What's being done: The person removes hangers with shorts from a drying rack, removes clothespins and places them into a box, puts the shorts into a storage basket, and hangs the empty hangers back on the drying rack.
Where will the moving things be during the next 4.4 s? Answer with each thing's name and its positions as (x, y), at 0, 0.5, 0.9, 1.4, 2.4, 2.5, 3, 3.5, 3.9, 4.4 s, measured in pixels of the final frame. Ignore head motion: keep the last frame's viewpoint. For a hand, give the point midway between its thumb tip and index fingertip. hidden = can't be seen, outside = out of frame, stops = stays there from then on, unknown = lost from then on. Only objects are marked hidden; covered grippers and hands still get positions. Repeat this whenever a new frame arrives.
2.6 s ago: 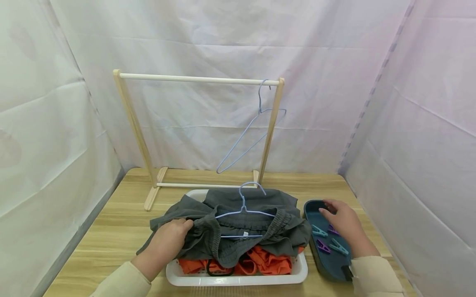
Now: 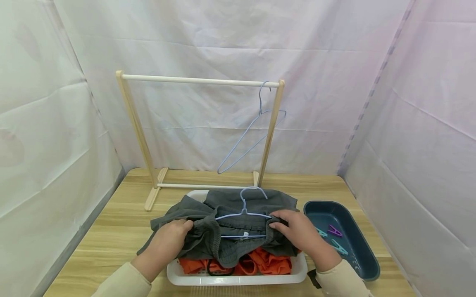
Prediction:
light blue wire hanger: (244, 218) (244, 218) (244, 218) (245, 218) (248, 214) (252, 212) (259, 207) (264, 202) (266, 201) (271, 201)
left hand: (187, 233) (189, 232) (197, 226) (208, 224) (209, 217) (208, 214) (203, 207) (191, 195) (186, 193) (179, 190)
right hand: (270, 223) (271, 224) (271, 224) (272, 225) (277, 221) (279, 220) (287, 215) (294, 211) (297, 211) (300, 212)

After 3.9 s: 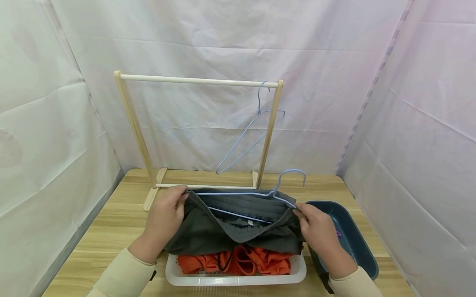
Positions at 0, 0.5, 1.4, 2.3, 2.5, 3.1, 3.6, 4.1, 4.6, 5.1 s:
light blue wire hanger: (266, 201) (271, 201) (276, 202) (279, 199) (280, 197) (276, 196) (269, 199) (264, 200) (259, 203) (257, 202)
left hand: (185, 193) (178, 190) (175, 189) (179, 193) (183, 197) (195, 218) (201, 231) (201, 237) (198, 237) (196, 233)
right hand: (296, 211) (299, 212) (303, 212) (305, 209) (305, 207) (302, 207) (297, 208) (293, 210) (288, 211) (286, 208)

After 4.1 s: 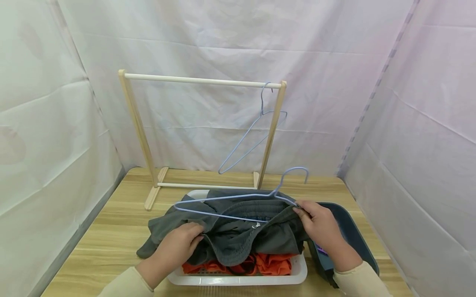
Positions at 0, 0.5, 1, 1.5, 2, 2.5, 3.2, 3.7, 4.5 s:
light blue wire hanger: (266, 201) (261, 204) (259, 203) (253, 201) (245, 202) (237, 202) (232, 201) (229, 201) (225, 201)
left hand: (203, 237) (200, 237) (198, 234) (193, 217) (192, 205) (193, 206) (190, 206) (186, 205) (181, 206)
right hand: (295, 211) (290, 212) (288, 210) (284, 207) (276, 206) (269, 205) (265, 205) (262, 206) (262, 208)

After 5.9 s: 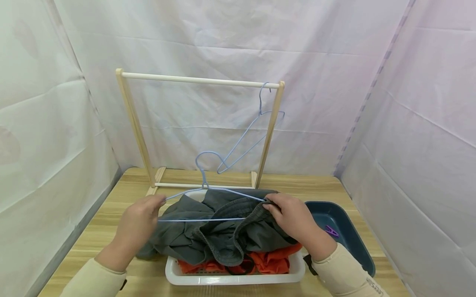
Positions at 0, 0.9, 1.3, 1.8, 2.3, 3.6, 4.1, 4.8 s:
light blue wire hanger: (207, 198) (199, 199) (196, 199) (187, 199) (178, 192) (190, 189) (192, 188) (195, 186)
left hand: (162, 203) (152, 203) (149, 202) (136, 203) (128, 203) (142, 203) (144, 203) (148, 200)
right hand: (265, 207) (269, 205) (271, 204) (275, 204) (268, 213) (242, 229) (235, 235) (230, 239)

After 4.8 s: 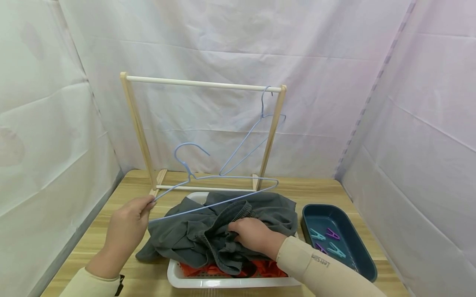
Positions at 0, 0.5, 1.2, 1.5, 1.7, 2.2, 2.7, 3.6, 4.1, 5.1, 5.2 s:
light blue wire hanger: (198, 188) (197, 186) (197, 183) (196, 182) (195, 181) (191, 176) (189, 171) (171, 153) (163, 145) (169, 135) (171, 133)
left hand: (151, 202) (151, 201) (151, 199) (151, 198) (149, 198) (147, 195) (144, 190) (129, 178) (125, 171) (127, 156) (128, 154)
right hand: (232, 241) (230, 236) (236, 229) (240, 228) (245, 227) (266, 220) (285, 220) (301, 241) (299, 253) (300, 262) (300, 262)

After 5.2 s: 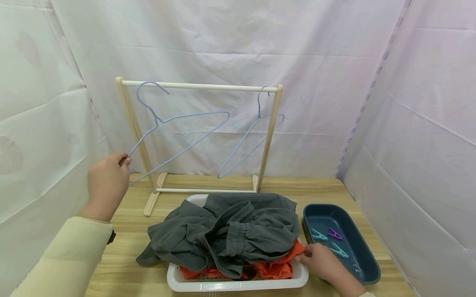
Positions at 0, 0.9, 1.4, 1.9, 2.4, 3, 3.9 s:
light blue wire hanger: (168, 136) (177, 125) (178, 125) (177, 122) (182, 129) stops
left hand: (125, 158) (136, 140) (138, 137) (140, 137) (145, 140) stops

